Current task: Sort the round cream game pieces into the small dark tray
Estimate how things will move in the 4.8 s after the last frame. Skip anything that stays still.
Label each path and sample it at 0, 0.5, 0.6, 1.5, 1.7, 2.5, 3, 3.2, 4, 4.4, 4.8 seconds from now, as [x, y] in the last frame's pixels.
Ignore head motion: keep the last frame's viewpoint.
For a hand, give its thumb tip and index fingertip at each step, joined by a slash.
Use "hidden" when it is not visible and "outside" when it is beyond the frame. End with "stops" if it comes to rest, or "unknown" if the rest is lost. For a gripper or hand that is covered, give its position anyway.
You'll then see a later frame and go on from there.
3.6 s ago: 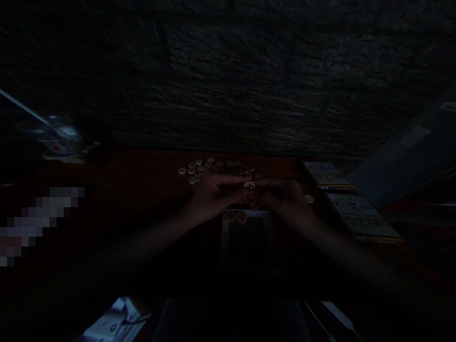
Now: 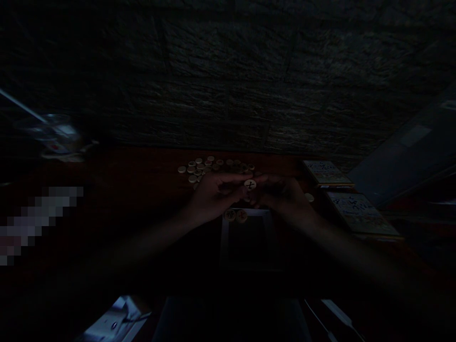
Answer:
left hand: [252, 190]/[257, 177] [249, 187]/[255, 177] [250, 187]/[254, 178] [249, 186]/[252, 180] [250, 186]/[252, 180] [250, 186]/[252, 179] [249, 185]/[252, 179] [249, 185]/[251, 179] [247, 184]/[249, 180] [248, 184]/[250, 180] [251, 194]/[254, 186]
right hand: [249, 196]/[250, 188] [252, 190]/[250, 187] [251, 190]/[249, 187] [253, 191]/[251, 187] [254, 192]/[251, 186] [254, 189]/[253, 182] [254, 188]/[253, 182] [254, 188]/[252, 182] [253, 188]/[251, 182] [254, 187]/[252, 182] [249, 192]/[251, 189]

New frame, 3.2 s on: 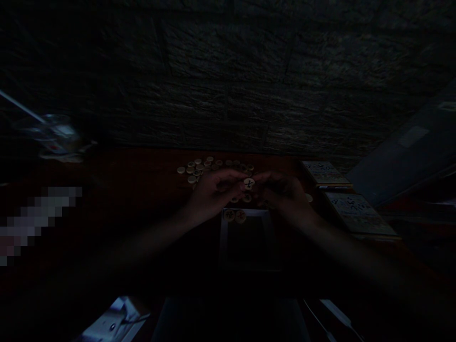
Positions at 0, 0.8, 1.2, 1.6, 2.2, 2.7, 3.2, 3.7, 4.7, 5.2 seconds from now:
left hand: [248, 186]/[250, 179] [246, 185]/[248, 180] [247, 185]/[249, 180] [250, 194]/[253, 186] [250, 190]/[250, 187] [249, 191]/[253, 184] [253, 194]/[252, 186] [248, 182]/[247, 178] [252, 191]/[248, 175] [251, 189]/[251, 185]
right hand: [253, 189]/[251, 182] [252, 188]/[250, 183] [252, 188]/[251, 182] [248, 192]/[250, 189] [247, 195]/[247, 190] [247, 197]/[249, 189] [249, 188]/[247, 191] [249, 193]/[248, 180] [247, 196]/[246, 182] [247, 196]/[246, 179]

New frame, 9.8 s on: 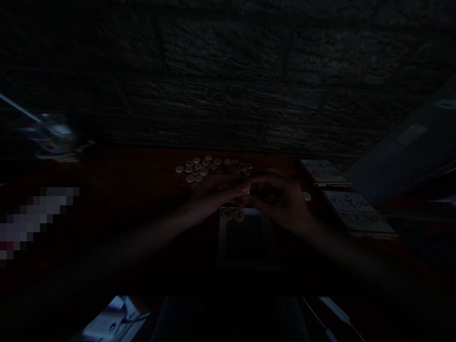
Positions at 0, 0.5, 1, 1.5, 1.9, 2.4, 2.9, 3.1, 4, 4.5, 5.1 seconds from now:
left hand: [250, 188]/[252, 190] [250, 188]/[252, 189] [250, 188]/[252, 190] [250, 188]/[252, 190] [250, 189]/[252, 189] [251, 188]/[252, 188] [251, 188]/[253, 188] [251, 188]/[253, 189] [250, 187]/[254, 189] [249, 185]/[247, 182] [249, 185]/[245, 181]
right hand: [245, 199]/[246, 184] [245, 199]/[247, 184] [245, 199]/[246, 183] [246, 199]/[247, 184] [245, 199]/[246, 184] [244, 200]/[246, 183] [244, 200]/[246, 184] [245, 200]/[246, 185] [246, 198]/[247, 184] [247, 194]/[249, 183] [249, 190]/[250, 181]

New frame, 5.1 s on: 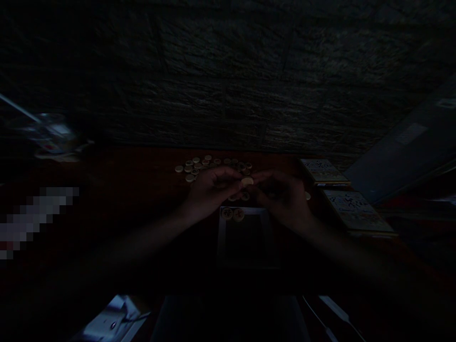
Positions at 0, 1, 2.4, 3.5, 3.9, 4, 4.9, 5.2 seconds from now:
round cream game piece with dark character: [247, 181] [249, 191] [250, 195] [251, 194] [247, 186] stops
left hand: [248, 184]/[244, 181] [250, 195]/[255, 187] [250, 197]/[255, 186] [250, 201]/[258, 183] [249, 190]/[255, 178] [248, 186]/[254, 179] [250, 195]/[257, 178] [248, 190]/[253, 179]
right hand: [249, 190]/[249, 181] [246, 188]/[250, 194] [245, 191]/[249, 196] [243, 193]/[249, 196] [248, 189]/[246, 191] [249, 189]/[245, 189] [246, 192]/[247, 186] [247, 190]/[250, 183]

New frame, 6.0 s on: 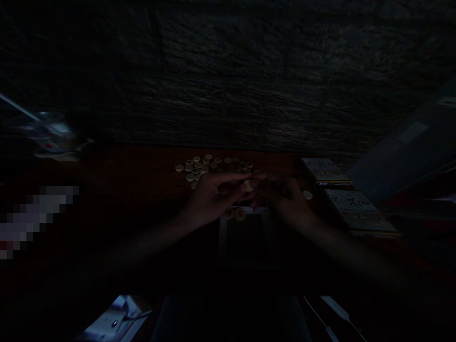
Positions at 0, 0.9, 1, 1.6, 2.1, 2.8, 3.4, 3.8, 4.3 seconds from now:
round cream game piece with dark character: [249, 185] [252, 190] [252, 190] [249, 185] [249, 179] [247, 183] [247, 181] [247, 188] [252, 208]
left hand: [250, 188]/[257, 177] [250, 195]/[258, 183] [251, 195]/[257, 185] [252, 194]/[253, 181] [248, 184]/[252, 176] [247, 180]/[248, 187] [246, 177]/[246, 179] [243, 175]/[241, 188] [239, 177]/[242, 189]
right hand: [250, 184]/[246, 185] [245, 193]/[247, 189] [245, 192]/[248, 190] [254, 188]/[249, 185] [252, 192]/[252, 176] [251, 187]/[249, 182] [249, 191]/[243, 178] [247, 199]/[244, 186] [259, 211]/[250, 206]

